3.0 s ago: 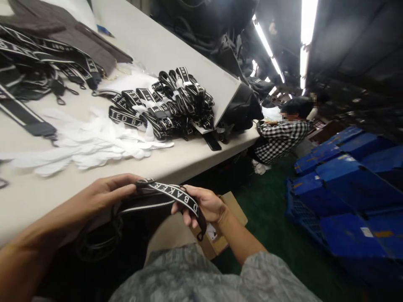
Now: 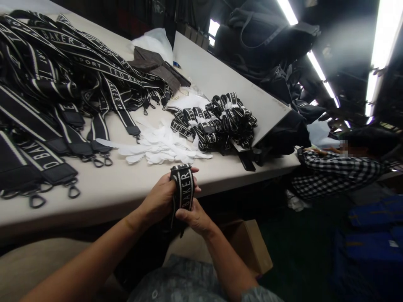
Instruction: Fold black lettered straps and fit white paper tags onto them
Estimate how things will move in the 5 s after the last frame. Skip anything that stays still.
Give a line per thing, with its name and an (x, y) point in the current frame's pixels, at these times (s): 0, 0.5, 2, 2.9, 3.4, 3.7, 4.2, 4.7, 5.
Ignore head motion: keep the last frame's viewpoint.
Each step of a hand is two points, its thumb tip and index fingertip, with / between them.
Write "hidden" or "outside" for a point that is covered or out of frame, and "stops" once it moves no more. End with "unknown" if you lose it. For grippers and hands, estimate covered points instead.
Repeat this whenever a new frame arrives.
black lettered strap: (183, 191) (192, 178) (191, 204) (92, 147) (146, 161) (159, 168) (149, 173) (159, 181) (167, 182)
white paper tag: hidden hidden hidden (173, 151) (191, 141) (176, 161) (168, 171) (163, 174) (163, 180)
left hand: (189, 173)/(194, 170) (185, 174)/(196, 185) (198, 205)/(202, 197) (94, 136)/(103, 144) (146, 157)/(155, 162) (159, 165)/(164, 166) (155, 167)/(159, 172) (158, 184)/(164, 188) (156, 190)/(162, 191)
right hand: (175, 212)/(170, 205) (180, 193)/(178, 194) (210, 171)/(205, 169) (167, 151)/(172, 150) (180, 139)/(184, 142) (168, 155)/(169, 165) (166, 172)/(171, 169) (170, 187)/(164, 187) (165, 184)/(161, 186)

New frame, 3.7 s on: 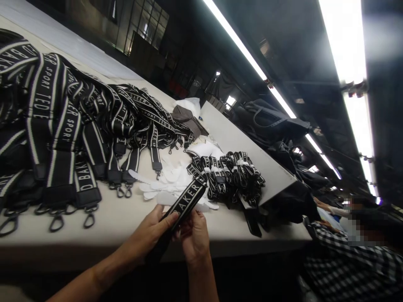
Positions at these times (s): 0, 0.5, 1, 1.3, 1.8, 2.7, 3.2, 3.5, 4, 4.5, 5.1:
black lettered strap: (176, 214) (165, 216) (170, 227) (176, 230) (171, 234) (167, 233) (162, 237) (161, 238) (163, 241) (165, 240) (165, 231)
white paper tag: (194, 210) (181, 218) (175, 220) (173, 227) (170, 221) (167, 218) (165, 218) (166, 219) (168, 224) (168, 226) (167, 223)
left hand: (181, 211)/(179, 211) (174, 212)/(172, 217) (168, 232)/(170, 237) (161, 237)/(165, 240) (168, 220)/(168, 221) (169, 213)/(169, 215) (169, 210)/(165, 214) (172, 220)/(167, 220) (172, 220)/(166, 223) (172, 223)/(166, 225) (169, 215)/(162, 220)
right hand: (190, 203)/(185, 211) (179, 219)/(183, 215) (179, 237)/(173, 236) (175, 233)/(172, 235) (173, 222)/(172, 225) (166, 217)/(166, 218) (168, 217)/(168, 220) (169, 218)/(167, 220) (172, 222)/(169, 231) (173, 219)/(172, 230) (174, 223)/(171, 235)

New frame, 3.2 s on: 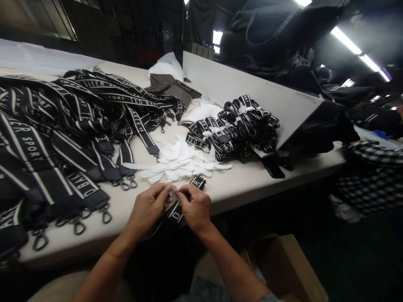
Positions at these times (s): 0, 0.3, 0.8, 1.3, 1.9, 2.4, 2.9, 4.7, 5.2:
black lettered strap: (177, 210) (176, 211) (177, 213) (180, 212) (177, 205) (177, 206) (196, 184) hidden hidden
white paper tag: (173, 194) (175, 195) (176, 199) (178, 200) (176, 198) (177, 197) (194, 173) hidden hidden
left hand: (171, 187)/(173, 190) (178, 195)/(177, 195) (179, 195)/(176, 198) (179, 197)/(177, 200) (174, 191)/(172, 196) (168, 189)/(167, 194) (162, 181)/(158, 179) (124, 172)/(144, 170) (118, 174)/(135, 162)
right hand: (177, 192)/(178, 195) (178, 192)/(177, 195) (178, 197)/(180, 204) (180, 193)/(184, 202) (183, 196)/(183, 207) (185, 196)/(188, 204) (199, 178)/(193, 170) unknown

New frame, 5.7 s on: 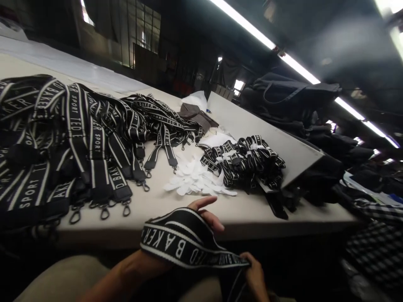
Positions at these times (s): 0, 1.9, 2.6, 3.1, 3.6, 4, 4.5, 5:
black lettered strap: (186, 243) (276, 285) (209, 255) (189, 250) (168, 230) (165, 223) (164, 226) (162, 226)
right hand: (242, 263)/(238, 263) (318, 219)/(320, 219) (236, 238)/(231, 235) (179, 291)/(166, 294) (183, 291)/outside (186, 281)/(176, 276) (183, 300)/(170, 298) (185, 286)/outside

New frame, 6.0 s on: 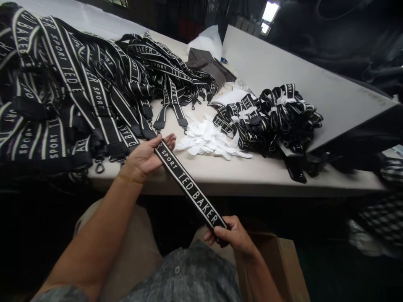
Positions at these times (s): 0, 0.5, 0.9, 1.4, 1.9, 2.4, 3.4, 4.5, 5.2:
black lettered strap: (187, 185) (245, 227) (234, 208) (224, 222) (203, 180) (201, 177) (224, 183) (161, 148) (163, 150)
left hand: (162, 138)/(171, 134) (222, 213)/(230, 170) (241, 211)/(245, 218) (231, 233)/(234, 228) (207, 161)/(206, 154) (211, 167)/(211, 155) (224, 188)/(226, 185) (163, 129)/(166, 136) (166, 134)/(176, 140)
right hand: (215, 230)/(210, 237) (305, 268)/(295, 268) (275, 207)/(266, 219) (272, 217)/(261, 219) (220, 200)/(212, 183) (198, 197)/(210, 176) (215, 192)/(212, 178) (232, 134)/(238, 137) (227, 140)/(227, 139)

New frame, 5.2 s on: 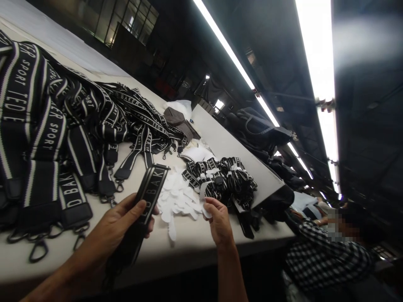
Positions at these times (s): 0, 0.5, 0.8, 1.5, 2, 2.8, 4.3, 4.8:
black lettered strap: (139, 220) (172, 240) (169, 241) (171, 257) (181, 260) (178, 260) (173, 248) (176, 246)
white paper tag: (205, 201) (190, 251) (185, 249) (196, 244) (182, 237) (170, 238) (170, 260) (176, 241)
left hand: (151, 201)/(153, 204) (177, 236)/(175, 229) (180, 234)/(176, 238) (184, 236)/(180, 255) (186, 258)/(182, 254) (187, 251)/(184, 263) (175, 252)/(170, 266) (172, 250)/(177, 251)
right hand: (204, 204)/(202, 201) (186, 241)/(179, 243) (189, 248)/(183, 235) (197, 249)/(196, 247) (188, 246)/(186, 252) (183, 252)/(177, 257) (176, 273)/(173, 256) (178, 245)/(176, 247)

